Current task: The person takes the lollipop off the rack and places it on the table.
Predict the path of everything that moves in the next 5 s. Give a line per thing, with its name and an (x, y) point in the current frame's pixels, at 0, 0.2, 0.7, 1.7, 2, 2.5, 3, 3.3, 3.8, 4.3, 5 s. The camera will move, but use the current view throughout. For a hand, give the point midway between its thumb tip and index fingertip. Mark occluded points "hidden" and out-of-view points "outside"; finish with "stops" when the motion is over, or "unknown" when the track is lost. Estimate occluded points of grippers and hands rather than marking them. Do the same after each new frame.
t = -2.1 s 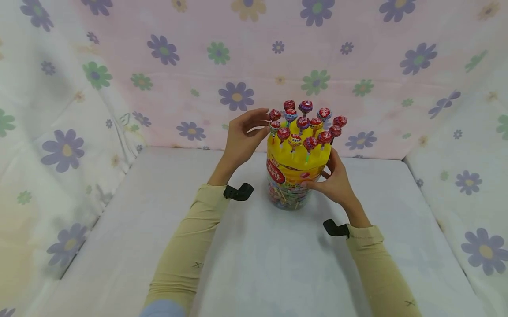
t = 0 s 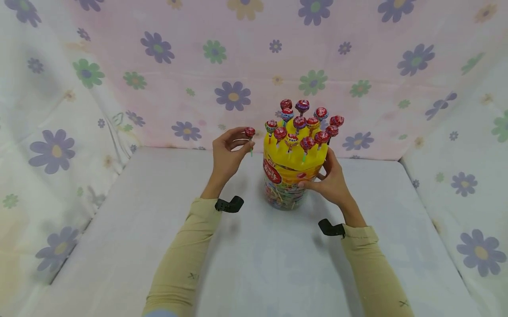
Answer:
dark red lollipop with green stick: (249, 132) (250, 144) (240, 163) (243, 167) stops
left hand: (245, 136) (246, 147) (237, 166) (238, 170) (239, 170) (234, 170) (235, 165) (240, 157) (254, 140) (263, 129) (264, 125)

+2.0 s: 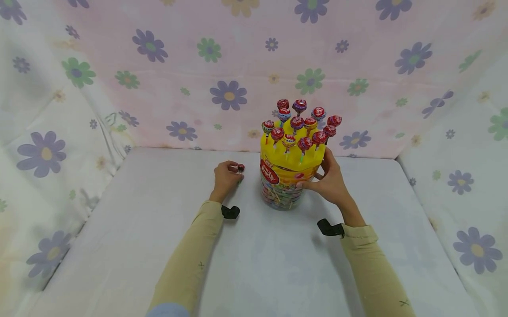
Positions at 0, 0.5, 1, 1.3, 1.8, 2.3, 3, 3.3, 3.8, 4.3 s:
green lollipop with red stick: (268, 126) (268, 126) (268, 126) (268, 126) (268, 126) (268, 126) (268, 122) (261, 121) (246, 133) (235, 149)
left hand: (236, 170) (231, 170) (231, 165) (237, 158) (250, 141) (259, 129) (261, 125) (256, 124) (243, 136) (232, 152)

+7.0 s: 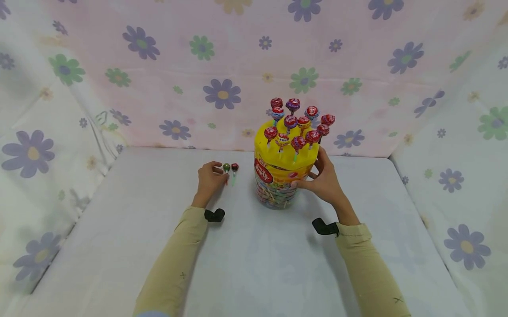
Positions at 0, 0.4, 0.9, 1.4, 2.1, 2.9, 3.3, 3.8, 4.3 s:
red lollipop with yellow stick: (271, 133) (271, 133) (271, 133) (271, 133) (271, 132) (268, 125) (262, 127) (251, 136) (241, 146)
left hand: (220, 170) (221, 169) (235, 161) (249, 146) (260, 137) (260, 130) (254, 131) (245, 140) (237, 150)

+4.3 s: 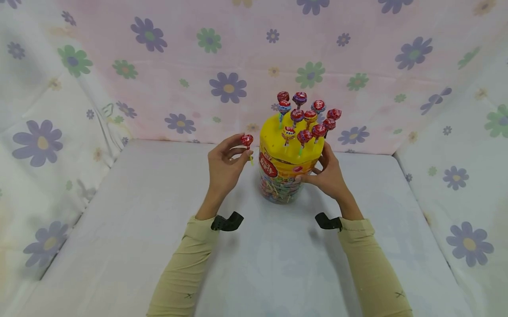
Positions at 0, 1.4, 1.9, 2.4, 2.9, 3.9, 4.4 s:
red lollipop with yellow stick: (247, 140) (224, 157) (221, 160) stops
left hand: (242, 144) (220, 159) (217, 162) (218, 162) (216, 163) (243, 146) (268, 140)

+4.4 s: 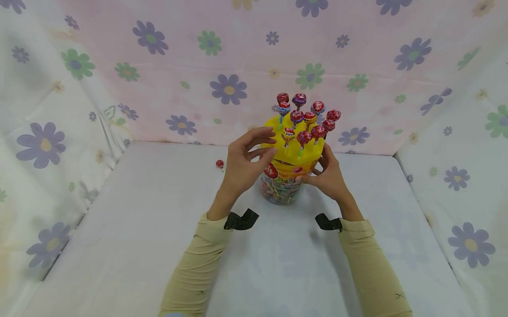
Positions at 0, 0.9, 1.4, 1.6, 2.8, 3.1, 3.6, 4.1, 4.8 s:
orange lollipop with yellow stick: (288, 135) (290, 134) (288, 130) (287, 130) (253, 146) (243, 152) (225, 162) (213, 168) (213, 165)
left hand: (268, 141) (281, 138) (281, 133) (279, 133) (249, 149) (239, 155) (222, 165) (209, 170) (207, 167)

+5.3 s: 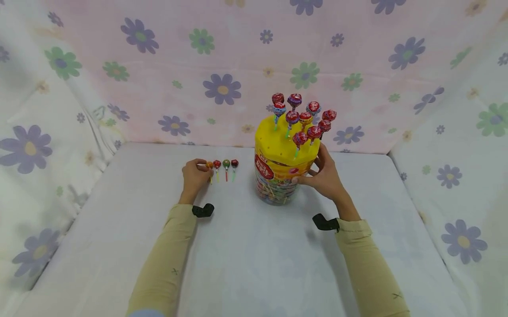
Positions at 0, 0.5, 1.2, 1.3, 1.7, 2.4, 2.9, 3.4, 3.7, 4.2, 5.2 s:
blue lollipop with green stick: (279, 108) (279, 108) (279, 108) (279, 108) (279, 108) (279, 109) (276, 104) (254, 119) (242, 129) (225, 144) (201, 165)
left hand: (204, 167) (203, 166) (234, 143) (241, 140) (260, 123) (273, 113) (272, 107) (252, 123) (239, 133) (222, 147) (197, 166)

